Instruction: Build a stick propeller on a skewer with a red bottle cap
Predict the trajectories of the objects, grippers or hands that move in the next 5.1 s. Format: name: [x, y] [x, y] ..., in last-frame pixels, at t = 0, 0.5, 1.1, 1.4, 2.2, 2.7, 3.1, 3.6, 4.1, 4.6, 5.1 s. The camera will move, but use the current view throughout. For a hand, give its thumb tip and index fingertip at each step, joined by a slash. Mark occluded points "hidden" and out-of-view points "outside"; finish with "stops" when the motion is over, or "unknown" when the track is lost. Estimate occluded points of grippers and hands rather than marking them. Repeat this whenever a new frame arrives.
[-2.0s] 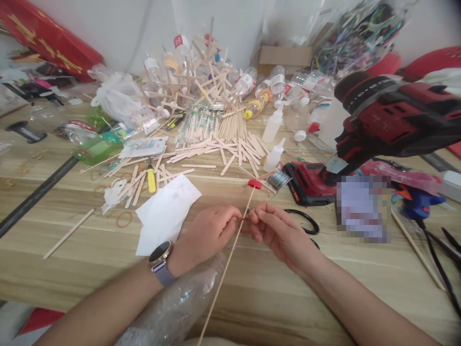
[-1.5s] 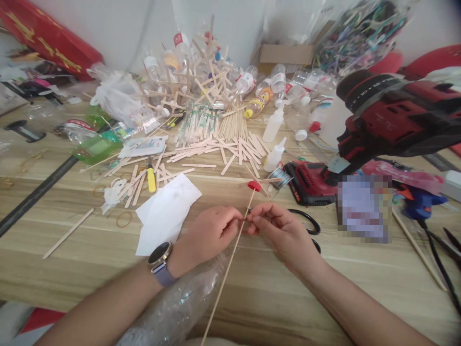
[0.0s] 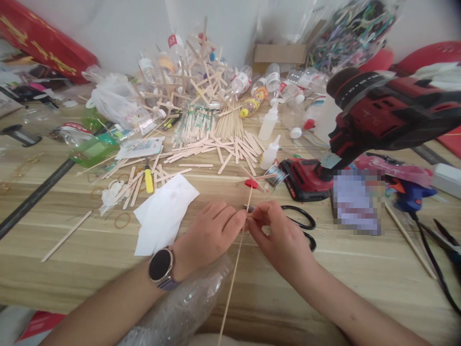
skewer with red cap and stick propeller: [238, 255] [238, 255] [235, 254] [235, 254] [233, 255] [232, 255] [232, 255] [230, 255] [221, 255] [239, 254] [249, 255]
thin rubber band strand: [246, 216] [246, 214] [241, 218] [241, 219] [241, 221] [237, 220] [237, 218] [239, 218] [238, 207] [240, 213] [245, 221]
left hand: [241, 221]/[245, 217] [242, 222]/[246, 216] [234, 220]/[242, 225] [235, 223]/[242, 225] [239, 224]/[243, 225] [231, 224]/[233, 224] [230, 219]/[233, 222] [233, 217]/[235, 224] [225, 209]/[224, 217] [234, 213]/[242, 220] [236, 223]/[240, 232]
right hand: [254, 218]/[254, 219] [252, 218]/[248, 221] [250, 219]/[246, 221] [250, 220]/[246, 221] [250, 219]/[247, 222] [246, 221]/[244, 219] [246, 219]/[247, 220] [244, 218]/[237, 210] [251, 207]/[252, 215] [255, 203]/[255, 208] [254, 207]/[256, 217]

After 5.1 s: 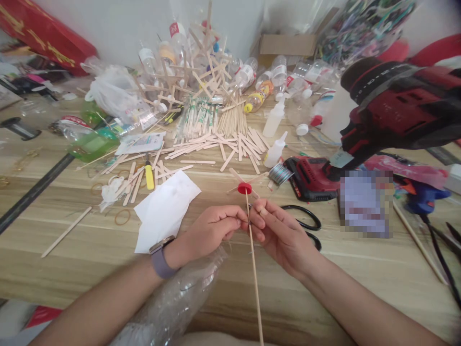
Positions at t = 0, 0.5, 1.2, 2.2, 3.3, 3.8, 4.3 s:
skewer with red cap and stick propeller: [253, 257] [255, 255] [254, 254] [237, 254] [247, 252] stops
thin rubber band strand: [249, 221] [252, 227] [252, 226] [244, 225] [248, 230] stops
left hand: [239, 222]/[243, 233] [240, 227]/[247, 238] [241, 227]/[248, 236] [247, 231]/[248, 239] [244, 229]/[252, 239] [235, 228]/[248, 242] [236, 229]/[244, 241]
right hand: [259, 207]/[261, 217] [264, 211]/[263, 220] [267, 214]/[265, 218] [257, 221]/[255, 231] [260, 218]/[257, 225] [262, 220]/[258, 228] [264, 225]/[265, 236]

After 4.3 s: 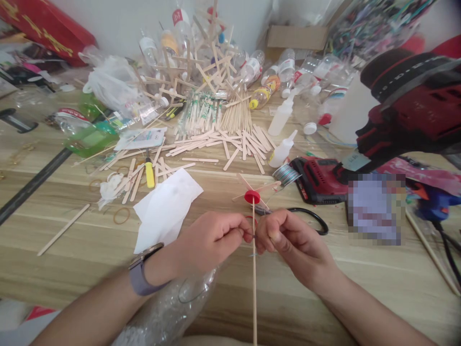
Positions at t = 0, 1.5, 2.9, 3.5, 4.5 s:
skewer with red cap and stick propeller: [254, 262] [250, 261] [237, 262] [228, 265] [233, 264]
thin rubber band strand: [254, 235] [254, 223] [249, 222] [247, 227] [248, 228]
left hand: [240, 233]/[249, 246] [237, 229]/[246, 241] [244, 232]/[244, 241] [242, 235]/[242, 247] [238, 243]/[241, 253]
right hand: [273, 232]/[273, 243] [265, 228]/[264, 239] [260, 229]/[259, 238] [256, 234]/[256, 243] [256, 238]/[258, 251]

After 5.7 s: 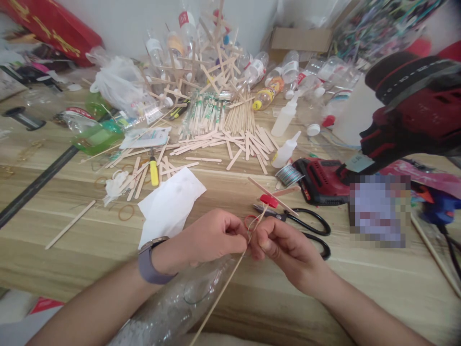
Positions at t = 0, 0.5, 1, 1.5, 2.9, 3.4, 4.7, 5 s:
left hand: [244, 246]/[243, 253] [245, 247]/[248, 254] [244, 248]/[245, 255] [244, 249]/[243, 256] [247, 247]/[247, 254] [248, 250]/[246, 256] [250, 224]/[245, 230] [250, 217]/[246, 227]
right hand: [260, 239]/[261, 251] [261, 239]/[262, 251] [261, 241]/[262, 253] [261, 241]/[261, 255] [261, 241]/[262, 253] [260, 243]/[261, 256] [274, 226]/[273, 235] [264, 220]/[262, 228]

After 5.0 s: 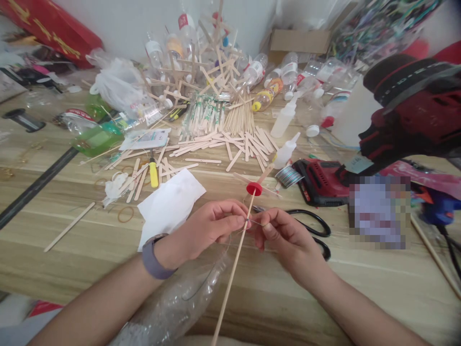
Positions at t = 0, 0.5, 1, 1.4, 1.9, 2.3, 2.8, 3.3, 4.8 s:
skewer with red cap and stick propeller: [237, 259] [246, 262] [233, 259] [208, 252] [233, 258] [231, 265] [245, 265] stops
thin rubber band strand: [251, 221] [252, 228] [248, 220] [260, 208] [249, 206] [249, 204] [251, 206] [250, 210] [249, 213]
left hand: [250, 219]/[246, 229] [254, 226]/[251, 236] [246, 222]/[248, 229] [240, 208]/[245, 215] [244, 225]/[249, 232] [244, 229]/[249, 230] [255, 236]/[255, 231] [244, 225]/[250, 225] [249, 240]/[244, 242]
right hand: [263, 222]/[262, 230] [254, 226]/[255, 232] [253, 229]/[249, 223] [267, 229]/[277, 263] [256, 227]/[248, 219] [255, 223]/[245, 224] [254, 224]/[249, 230] [257, 225]/[252, 233] [250, 229]/[247, 236]

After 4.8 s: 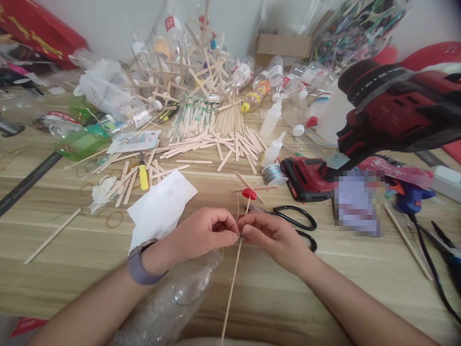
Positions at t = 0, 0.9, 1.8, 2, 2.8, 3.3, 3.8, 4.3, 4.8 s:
skewer with red cap and stick propeller: [238, 260] [238, 261] [235, 261] [231, 261] [232, 262] [237, 261] [240, 261] [231, 261] [222, 262]
left hand: [239, 237]/[235, 240] [242, 242]/[236, 242] [233, 228]/[234, 235] [237, 226]/[233, 234] [232, 232]/[229, 239] [226, 239]/[228, 243] [235, 236]/[235, 240] [232, 232]/[241, 242] [232, 230]/[241, 240]
right hand: [239, 227]/[237, 234] [237, 233]/[239, 233] [241, 226]/[237, 232] [239, 229]/[236, 227] [247, 233]/[246, 240] [260, 233]/[262, 245] [260, 220]/[262, 238] [259, 222]/[255, 238] [255, 231]/[258, 244]

